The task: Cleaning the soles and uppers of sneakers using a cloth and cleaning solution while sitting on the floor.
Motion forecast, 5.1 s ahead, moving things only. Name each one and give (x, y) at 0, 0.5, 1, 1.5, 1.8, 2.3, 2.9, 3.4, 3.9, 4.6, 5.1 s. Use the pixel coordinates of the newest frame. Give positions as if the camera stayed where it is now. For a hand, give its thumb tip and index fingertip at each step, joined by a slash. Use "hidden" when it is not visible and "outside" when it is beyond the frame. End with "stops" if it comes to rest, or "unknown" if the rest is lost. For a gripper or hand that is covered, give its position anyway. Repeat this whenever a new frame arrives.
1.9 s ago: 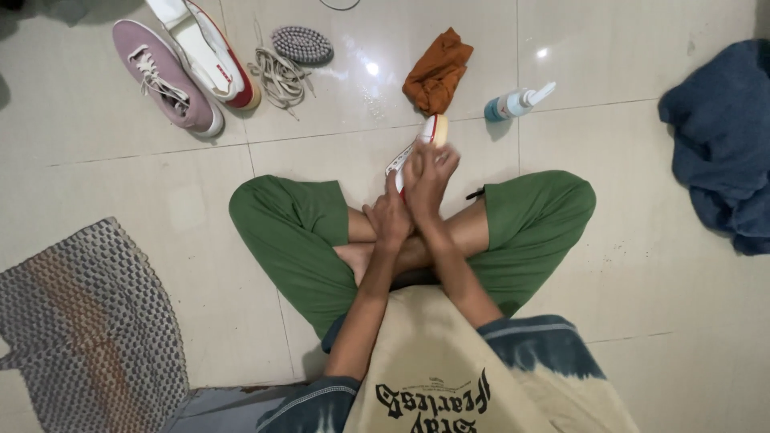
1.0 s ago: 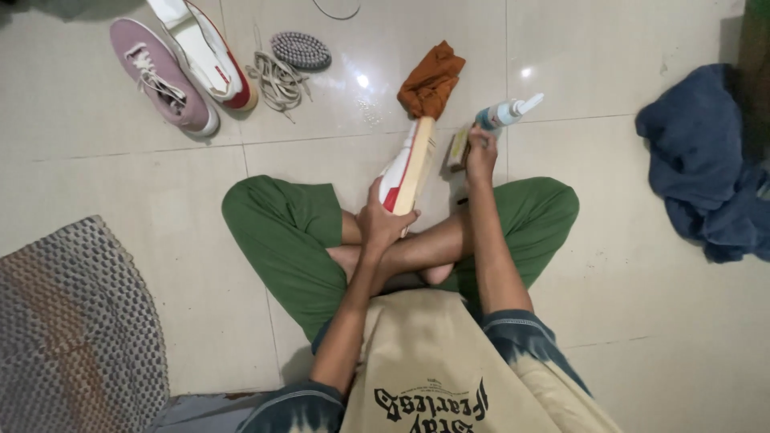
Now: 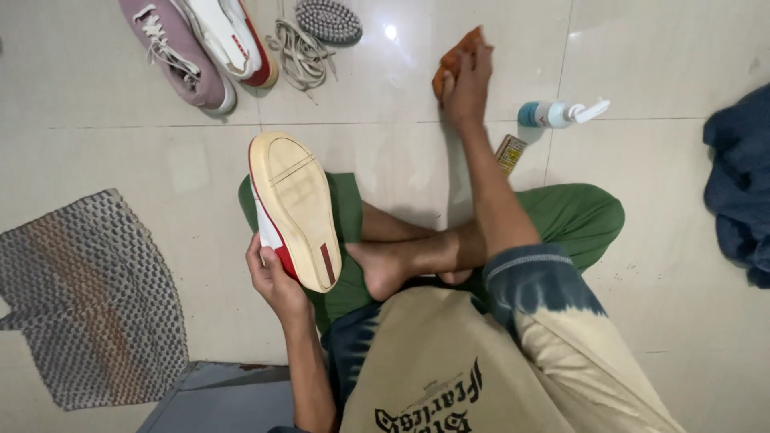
white sneaker with red trim: (294, 212) (340, 196) (365, 195) (362, 249) (375, 264) (380, 284) (387, 292) (395, 300) (379, 270) (398, 288) (387, 267)
orange cloth: (457, 63) (421, 136) (343, 267) (384, 221) (449, 191) (458, 319) (546, 388) (508, 383) (411, 395) (499, 356) (427, 389)
left hand: (263, 248)/(262, 231) (319, 222)/(298, 212) (337, 248)/(332, 248) (357, 274)/(341, 303) (341, 294)/(321, 316) (333, 301)/(309, 322) (335, 313)/(312, 334) (338, 324)/(314, 347) (327, 305)/(307, 330) (349, 312)/(326, 338) (337, 299)/(316, 328)
right hand: (466, 57)/(479, 28) (450, 121)/(456, 105) (350, 255)/(340, 226) (391, 189)/(386, 170) (448, 148)/(444, 123) (447, 244)/(435, 238) (557, 243)/(538, 217) (486, 261)/(469, 244) (398, 356)/(384, 324) (472, 274)/(466, 241) (419, 333)/(400, 309)

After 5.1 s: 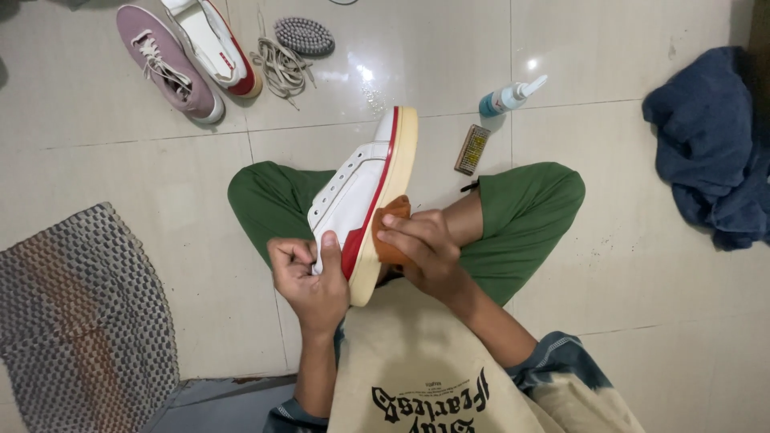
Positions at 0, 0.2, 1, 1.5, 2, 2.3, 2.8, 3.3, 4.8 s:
white sneaker with red trim: (365, 202) (378, 201) (369, 194) (379, 205) (382, 205) (379, 213) (372, 199) (373, 193) (369, 215)
orange cloth: (392, 231) (445, 223) (398, 228) (429, 164) (476, 171) (436, 147) (394, 225) (395, 204) (445, 152)
left hand: (321, 233)/(304, 261) (322, 231)/(304, 256) (322, 226)/(308, 252) (350, 234)/(333, 261) (339, 233)/(322, 260) (346, 237)/(329, 263) (324, 229)/(310, 253) (343, 228)/(329, 255) (324, 245)/(307, 278)
right hand: (395, 245)/(377, 231) (465, 205)/(439, 207) (403, 231)/(382, 227) (433, 188)/(415, 173) (467, 149)/(449, 152) (439, 157)/(424, 148) (396, 236)/(368, 222) (391, 209)/(380, 206) (434, 111)/(422, 108)

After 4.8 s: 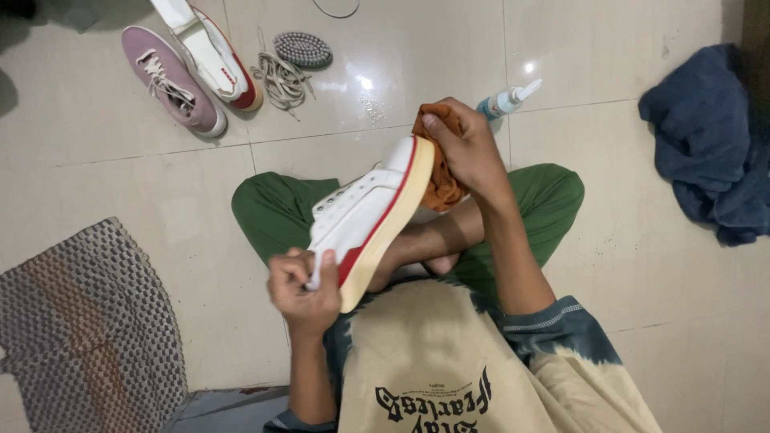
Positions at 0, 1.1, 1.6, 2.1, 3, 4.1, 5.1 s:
white sneaker with red trim: (368, 221) (286, 213) (286, 213) (279, 207) (284, 179) stops
orange cloth: (440, 156) (409, 158) (407, 147) (395, 138) (391, 130) (313, 130) (366, 88)
left hand: (325, 253)/(309, 286) (242, 255)/(228, 284) (245, 253)/(230, 281) (240, 242)/(228, 270) (250, 207)/(238, 232) (249, 217)/(240, 243) (245, 212)/(235, 238)
right hand: (427, 117)/(416, 115) (427, 130)/(433, 117) (408, 157)/(413, 135) (374, 151)/(392, 120) (370, 145)/(391, 116) (321, 180)/(310, 145) (361, 95)/(374, 69)

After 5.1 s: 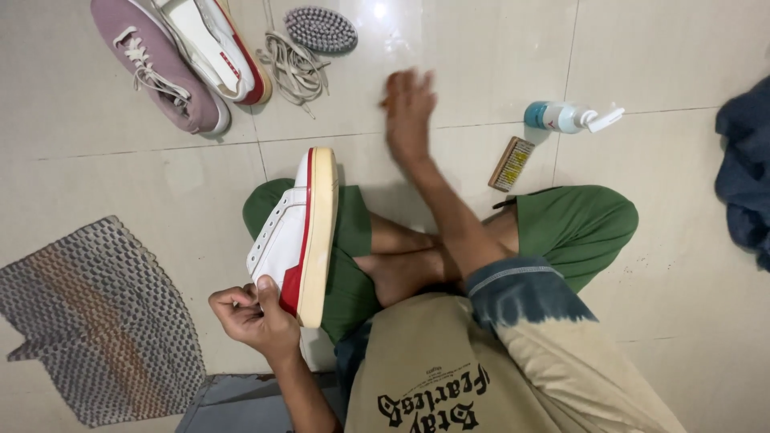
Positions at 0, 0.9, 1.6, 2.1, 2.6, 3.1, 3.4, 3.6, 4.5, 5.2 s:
white sneaker with red trim: (297, 236) (414, 172) (408, 179) (418, 180) (413, 190) (418, 183) (427, 182) (421, 185) (420, 181) (417, 179)
orange cloth: (396, 90) (429, 209) (426, 131) (446, 105) (425, 124) (413, 84) (460, 98) (443, 138) (430, 74) (446, 149)
left hand: (260, 279)/(249, 307) (411, 198)/(397, 206) (412, 200)/(397, 206) (415, 207)/(402, 214) (417, 208)/(404, 217) (418, 206)/(406, 213) (423, 210)/(411, 217) (426, 207)/(408, 213) (418, 203)/(404, 211) (416, 200)/(401, 205)
right hand: (389, 97)/(407, 66) (434, 188)/(434, 175) (429, 142)/(430, 120) (464, 98)/(460, 74) (430, 129)/(424, 115) (413, 78)/(417, 78) (470, 79)/(464, 71) (444, 139)/(444, 118) (432, 75)/(436, 73) (445, 162)/(431, 143)

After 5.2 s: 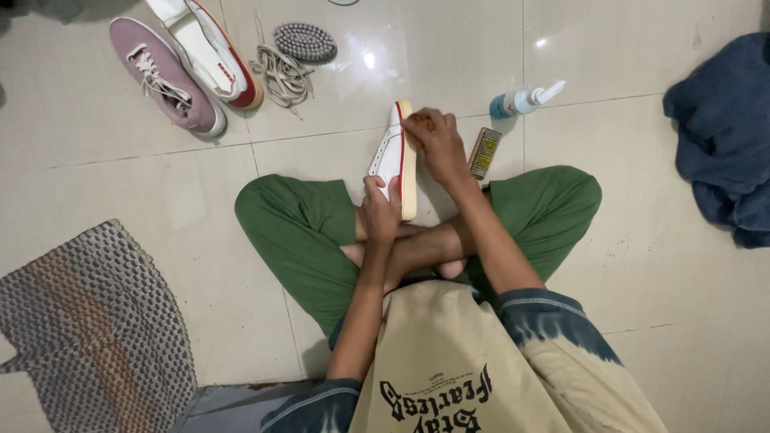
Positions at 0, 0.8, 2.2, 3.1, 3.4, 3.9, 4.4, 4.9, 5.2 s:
orange cloth: (416, 126) (415, 140) (408, 116) (446, 172) (415, 147) (438, 229) (405, 176) (411, 175) (395, 209)
right hand: (417, 139)/(402, 120) (403, 146)/(414, 128) (401, 103)/(400, 97) (459, 166)/(447, 157) (423, 152)/(409, 129) (430, 223)/(423, 219) (407, 189)/(399, 166) (410, 180)/(406, 155) (400, 221)/(395, 204)

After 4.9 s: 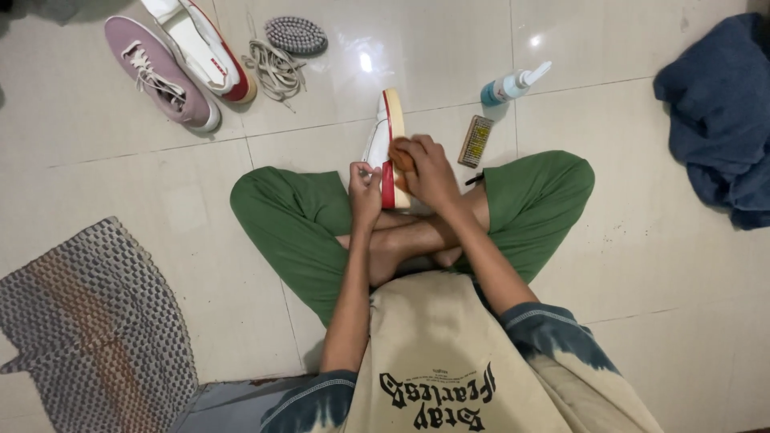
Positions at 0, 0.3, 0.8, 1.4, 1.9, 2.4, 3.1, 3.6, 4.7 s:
white sneaker with red trim: (386, 148) (386, 145) (348, 151) (356, 169) (371, 186) (410, 244) (405, 259) (409, 258) (357, 130)
orange cloth: (403, 164) (388, 198) (425, 200) (436, 204) (436, 198) (438, 142) (463, 165) (471, 228) (457, 217)
left hand: (377, 171)/(371, 172) (374, 171)/(367, 169) (355, 167)/(326, 159) (318, 190)/(315, 174) (383, 249)/(360, 233) (421, 316)/(398, 309) (404, 339)/(381, 336) (411, 357)/(383, 364) (385, 188)/(387, 180)
right hand: (401, 169)/(397, 144) (394, 210)/(388, 194) (428, 197)/(435, 172) (435, 186)/(437, 179) (450, 182)/(448, 163) (432, 137)/(419, 121) (474, 182)/(451, 129) (437, 175)/(420, 170) (463, 218)/(471, 194)

